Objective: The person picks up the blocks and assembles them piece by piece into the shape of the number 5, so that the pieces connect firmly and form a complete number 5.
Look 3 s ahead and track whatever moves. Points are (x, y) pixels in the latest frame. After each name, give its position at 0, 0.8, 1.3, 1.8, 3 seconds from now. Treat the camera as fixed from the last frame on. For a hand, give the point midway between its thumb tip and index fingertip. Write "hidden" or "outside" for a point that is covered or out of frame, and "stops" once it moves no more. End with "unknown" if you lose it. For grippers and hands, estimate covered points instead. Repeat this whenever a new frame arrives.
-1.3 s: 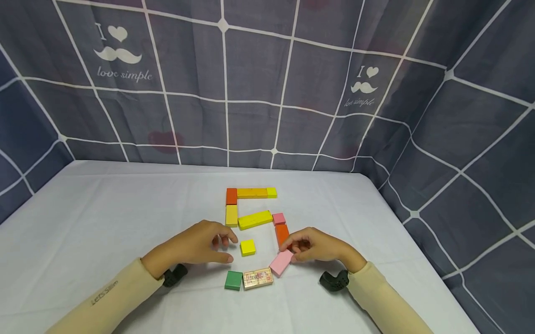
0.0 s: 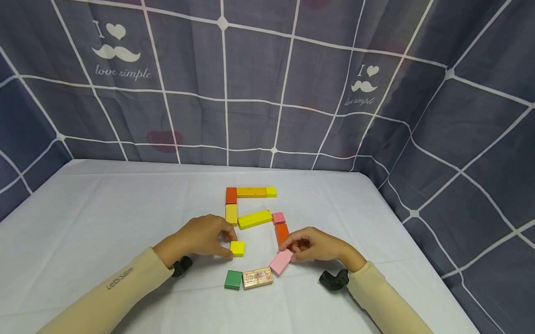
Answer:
small yellow square block: (237, 249) (218, 262) (220, 269) stops
left hand: (230, 257) (211, 268) (212, 275) stops

